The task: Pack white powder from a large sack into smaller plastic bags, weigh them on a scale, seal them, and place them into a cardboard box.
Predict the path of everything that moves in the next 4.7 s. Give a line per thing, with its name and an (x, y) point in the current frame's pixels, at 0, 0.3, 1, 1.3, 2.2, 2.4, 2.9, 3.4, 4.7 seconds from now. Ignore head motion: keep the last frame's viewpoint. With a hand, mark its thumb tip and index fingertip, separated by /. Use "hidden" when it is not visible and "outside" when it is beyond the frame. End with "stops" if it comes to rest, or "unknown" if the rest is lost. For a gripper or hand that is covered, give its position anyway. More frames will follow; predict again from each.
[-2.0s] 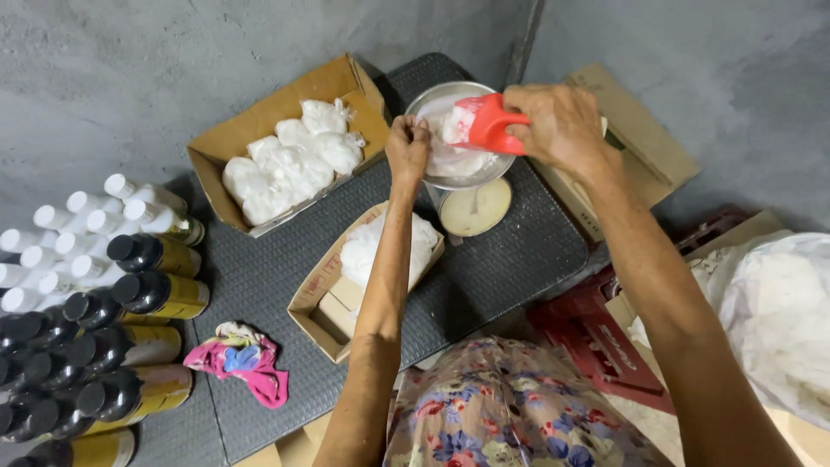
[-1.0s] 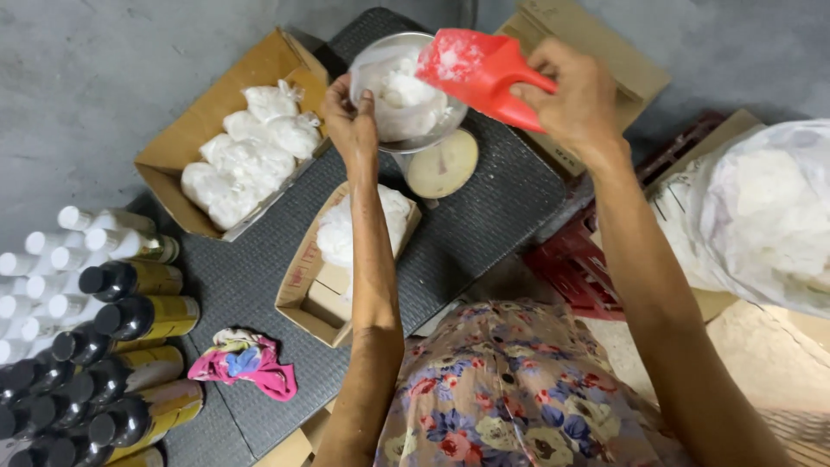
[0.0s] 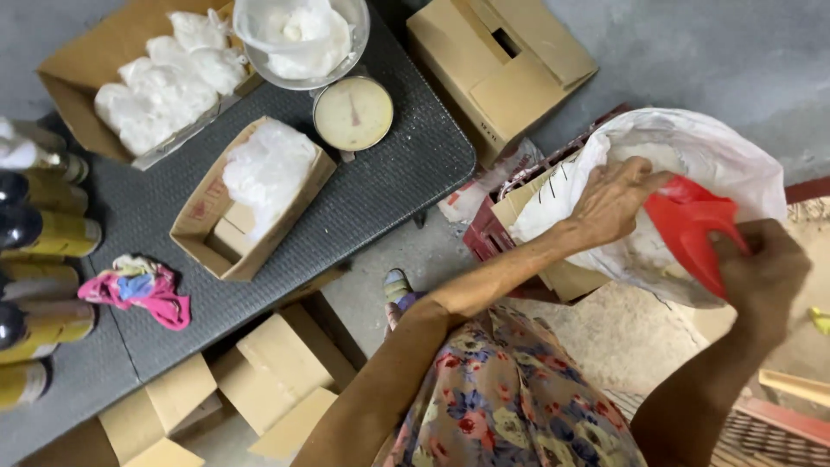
red plastic scoop: (694, 231) (640, 219) (640, 219) (622, 206) (618, 190) (639, 200) (630, 205) (644, 218) (484, 118)
left hand: (627, 203)/(670, 176) (630, 181)/(634, 164) (593, 165)/(589, 137) (591, 175)/(577, 149) (584, 192)/(575, 159) (584, 188)/(573, 153) (585, 178)/(586, 164) (583, 179)/(579, 166) (413, 126)/(405, 108)
right hand: (718, 240)/(737, 247) (679, 194)/(700, 177) (658, 215)/(676, 201) (631, 226)/(642, 208) (621, 207)/(630, 192) (645, 225)/(660, 207) (627, 238)/(644, 236) (651, 248)/(664, 243) (527, 147)/(541, 144)

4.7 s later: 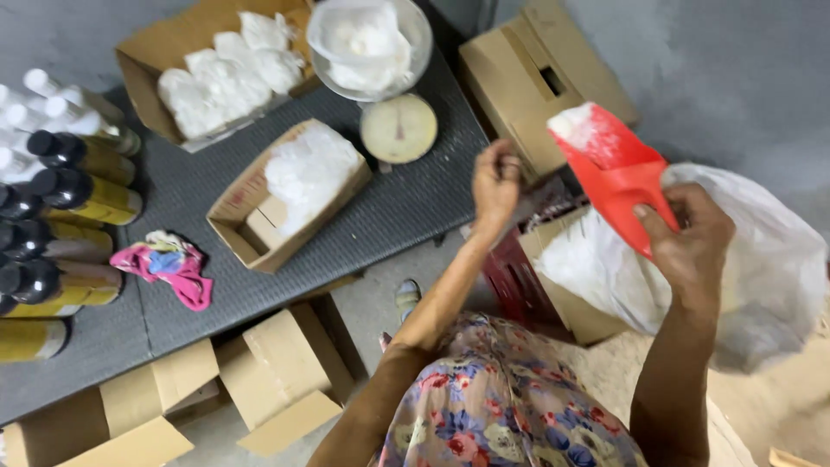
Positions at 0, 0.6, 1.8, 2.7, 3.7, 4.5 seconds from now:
red plastic scoop: (615, 173) (369, 44) (338, 22) (576, 75) (694, 291) (606, 213)
clear plastic bag of white powder: (363, 43) (377, 69) (380, 69) (375, 50) stops
left hand: (511, 162)/(508, 144) (301, 43)/(279, 34) (323, 30)/(331, 27) (445, 74)/(427, 41) (698, 220)/(720, 207) (366, 105)/(349, 84)
right hand: (646, 206)/(662, 206) (425, 76)/(434, 55) (415, 62)/(398, 48) (607, 140)/(620, 147) (696, 232)/(699, 211) (431, 67)/(438, 47)

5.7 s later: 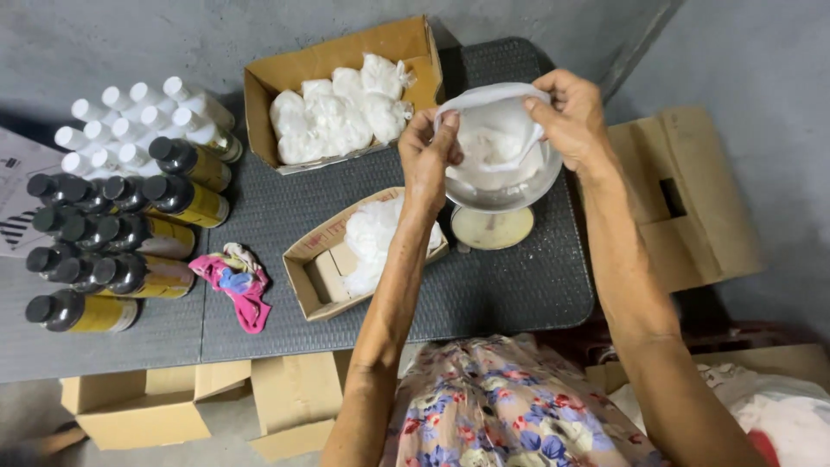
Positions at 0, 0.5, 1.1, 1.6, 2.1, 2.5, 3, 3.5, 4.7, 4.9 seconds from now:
clear plastic bag of white powder: (495, 145) (499, 150) (475, 174) (496, 161) (515, 159) (516, 162) (523, 172) (521, 182) (576, 164) (571, 222)
left hand: (454, 114)/(456, 120) (458, 89)/(461, 88) (526, 107)/(535, 89) (484, 196)/(471, 135) (505, 190)/(485, 151) (521, 203)/(504, 134) (521, 168)/(517, 157) (511, 171)/(519, 158) (544, 160)/(546, 153) (543, 191)/(546, 183)
right hand: (529, 99)/(529, 92) (589, 99)/(598, 60) (472, 165)/(489, 123) (491, 137)/(493, 125) (513, 124)/(518, 114) (496, 131)/(499, 113) (581, 95)/(600, 78) (546, 145)/(536, 116) (512, 210)/(501, 228) (524, 171)/(503, 175)

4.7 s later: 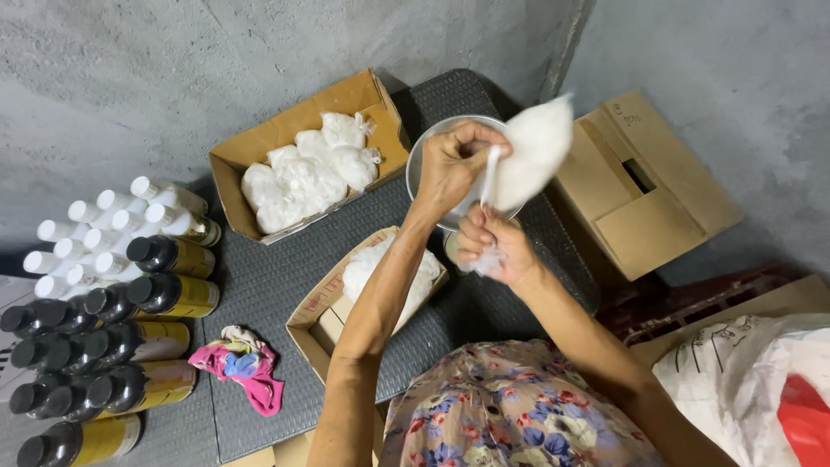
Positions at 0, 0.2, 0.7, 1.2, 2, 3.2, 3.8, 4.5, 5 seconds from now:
clear plastic bag of white powder: (532, 149) (545, 201) (481, 231) (467, 181) (473, 177) (468, 181) (478, 170) (443, 166) (341, 253)
left hand: (504, 152)/(503, 146) (513, 177)/(513, 169) (483, 199)/(486, 196) (454, 161)/(458, 162) (457, 165)/(461, 159) (460, 169)/(459, 163) (471, 175)/(462, 164) (413, 202)/(395, 179) (309, 236)/(306, 233)
right hand: (489, 206)/(484, 225) (489, 168)/(470, 177) (499, 177)/(498, 173) (480, 141)/(474, 142) (468, 164)/(471, 158) (469, 165)/(468, 162) (478, 163)/(476, 117) (439, 145)/(438, 136) (339, 240)/(340, 232)

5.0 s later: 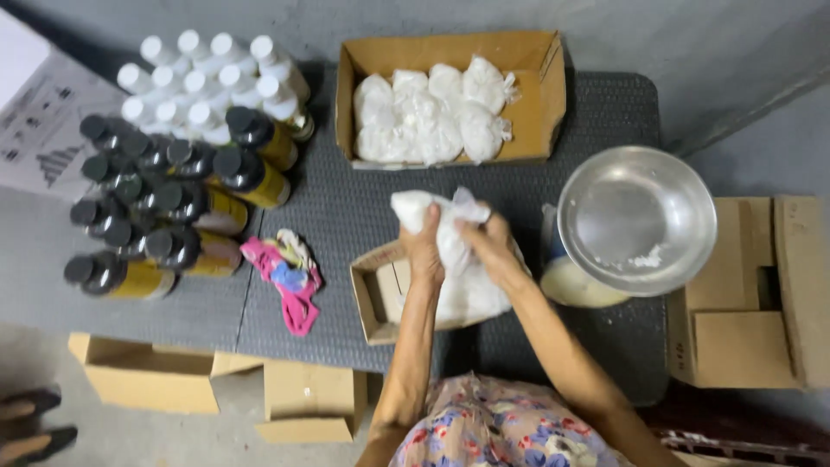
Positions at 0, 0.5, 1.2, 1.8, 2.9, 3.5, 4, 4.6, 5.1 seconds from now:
clear plastic bag of white powder: (441, 227) (475, 163) (518, 122) (516, 135) stops
small cardboard box: (421, 288) (421, 288) (421, 288) (433, 275) (439, 263) (434, 271) (438, 269) (430, 269) (430, 269)
bunch of empty plastic bags: (467, 291) (467, 291) (467, 291) (467, 291) (465, 260) (451, 268) (438, 276) (429, 274) (413, 273)
empty clear plastic bag: hidden hidden hidden hidden hidden hidden (386, 293) (338, 315) (411, 303)
left hand: (432, 205)/(425, 195) (456, 143)/(454, 141) (480, 143)/(488, 128) (391, 250)/(396, 239) (402, 301)/(397, 296) (374, 307)/(360, 295) (386, 303)/(378, 299) (315, 311)/(321, 304) (384, 294)/(380, 291)
right hand: (459, 224)/(462, 215) (475, 170)/(488, 158) (505, 164)/(508, 144) (474, 235)/(471, 228) (447, 302)/(452, 279) (413, 311)/(406, 292) (407, 326)/(403, 293) (415, 320)/(405, 295) (431, 309)/(430, 293)

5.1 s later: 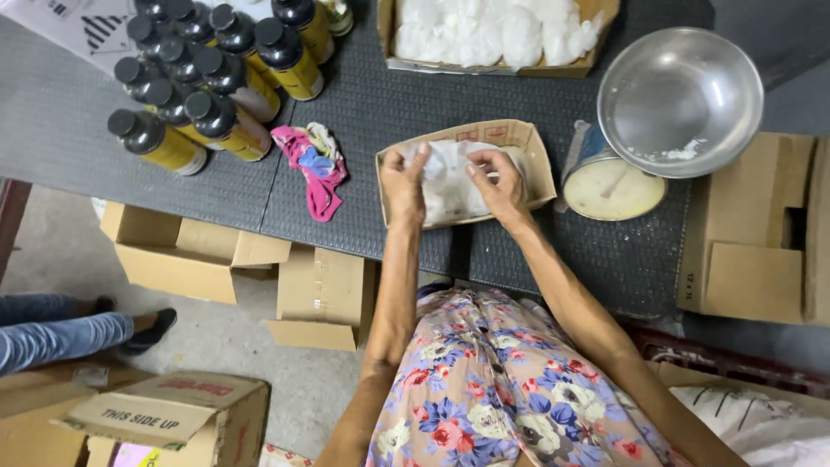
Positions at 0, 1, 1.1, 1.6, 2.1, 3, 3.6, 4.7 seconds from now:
empty clear plastic bag: (446, 165) (485, 165) (494, 174) (504, 155) (495, 165) (717, 343) (630, 394) outside
left hand: (421, 145)/(417, 145) (488, 176)/(480, 166) (486, 175)/(477, 169) (449, 169)/(454, 162) (453, 144)/(462, 141) (703, 297)/(709, 300) (670, 370)/(675, 366) outside
right hand: (464, 177)/(465, 162) (500, 166)/(501, 159) (508, 161)/(509, 155) (565, 126)/(554, 127) (537, 155)/(528, 157) (769, 381)/(753, 382) outside outside

